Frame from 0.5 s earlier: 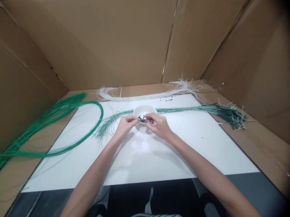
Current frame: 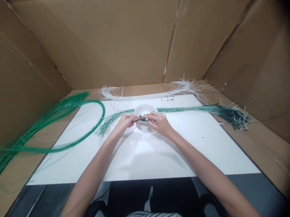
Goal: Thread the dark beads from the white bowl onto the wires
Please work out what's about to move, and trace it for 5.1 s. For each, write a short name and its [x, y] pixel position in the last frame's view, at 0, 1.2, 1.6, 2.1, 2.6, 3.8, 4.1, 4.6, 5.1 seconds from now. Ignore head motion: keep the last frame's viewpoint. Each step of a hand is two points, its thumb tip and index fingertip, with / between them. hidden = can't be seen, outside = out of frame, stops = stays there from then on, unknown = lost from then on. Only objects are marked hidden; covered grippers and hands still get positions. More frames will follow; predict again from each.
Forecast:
thin wire with dark beads: [142, 119] [142, 120] [143, 120] [144, 120] [143, 120] [142, 116] [142, 113] [149, 113] [149, 112]
left hand: [136, 119]/[141, 119] [139, 121]/[142, 122] [138, 120]/[142, 121] [139, 121]/[142, 122] [138, 121]/[142, 121] [134, 118]/[137, 117] [131, 115]/[134, 114] [147, 116]/[149, 115] [147, 113]/[147, 115]
right hand: [150, 120]/[142, 118] [151, 120]/[144, 120] [151, 119]/[144, 118] [151, 119]/[145, 112] [152, 119]/[146, 113] [153, 116]/[153, 116] [155, 113]/[154, 113] [152, 114]/[151, 115] [154, 111]/[153, 112]

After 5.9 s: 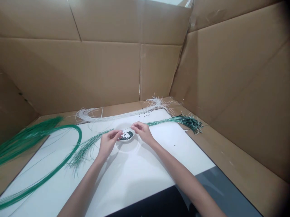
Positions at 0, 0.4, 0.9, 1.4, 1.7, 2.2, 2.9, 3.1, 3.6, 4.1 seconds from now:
thin wire with dark beads: [126, 130] [126, 130] [126, 131] [127, 131] [127, 131] [126, 133] [125, 135] [124, 135] [122, 135] [122, 134]
right hand: [132, 127]/[132, 128] [131, 129]/[131, 129] [130, 130]/[130, 130] [132, 127]/[132, 130] [132, 127]/[132, 129] [130, 132]/[129, 131] [126, 135]/[125, 137] [127, 135]/[125, 136] [127, 140]/[120, 135] [127, 141]/[120, 133]

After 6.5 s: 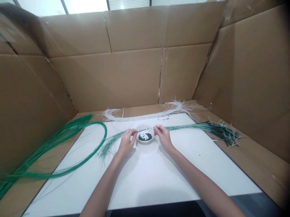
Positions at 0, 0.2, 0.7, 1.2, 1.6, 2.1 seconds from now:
right hand: [154, 127]/[154, 129] [156, 126]/[156, 129] [157, 130]/[156, 123] [150, 133]/[148, 131] [152, 132]/[150, 133] [149, 136]/[149, 128]

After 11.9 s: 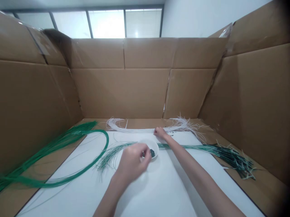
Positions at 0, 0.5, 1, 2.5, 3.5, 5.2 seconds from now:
single white wire: hidden [147, 129] [147, 116] [131, 143] [135, 138] [161, 131]
looped bundle of bright green wires: [60, 142] [60, 142] [60, 142] [60, 142] [60, 142] outside
left hand: [146, 154]/[148, 161] [139, 128]/[140, 127] [139, 126]/[141, 128] [106, 140]/[103, 140] [132, 143]/[133, 140] [100, 163]/[95, 164]
right hand: [155, 134]/[155, 133] [154, 129]/[152, 126] [155, 108]/[155, 110] [163, 143]/[161, 143] [139, 137]/[138, 144] [172, 127]/[172, 130]

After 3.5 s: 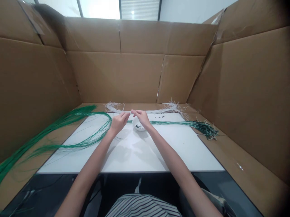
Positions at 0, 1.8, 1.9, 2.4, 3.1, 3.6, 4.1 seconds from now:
single white wire: [131, 113] [152, 108] [150, 109] [144, 107] [137, 101] [141, 97] [142, 94]
looped bundle of bright green wires: [61, 122] [19, 152] [65, 120] stops
left hand: [128, 116]/[129, 115] [104, 130]/[100, 132] [111, 125]/[110, 125] [145, 112]/[147, 104] [121, 100]/[122, 101] [104, 98]/[105, 96] [109, 99]/[109, 96]
right hand: [134, 111]/[133, 117] [161, 103]/[160, 106] [157, 105]/[157, 107] [142, 106]/[145, 106] [154, 105]/[156, 107] [174, 96]/[177, 99] [171, 98]/[174, 99]

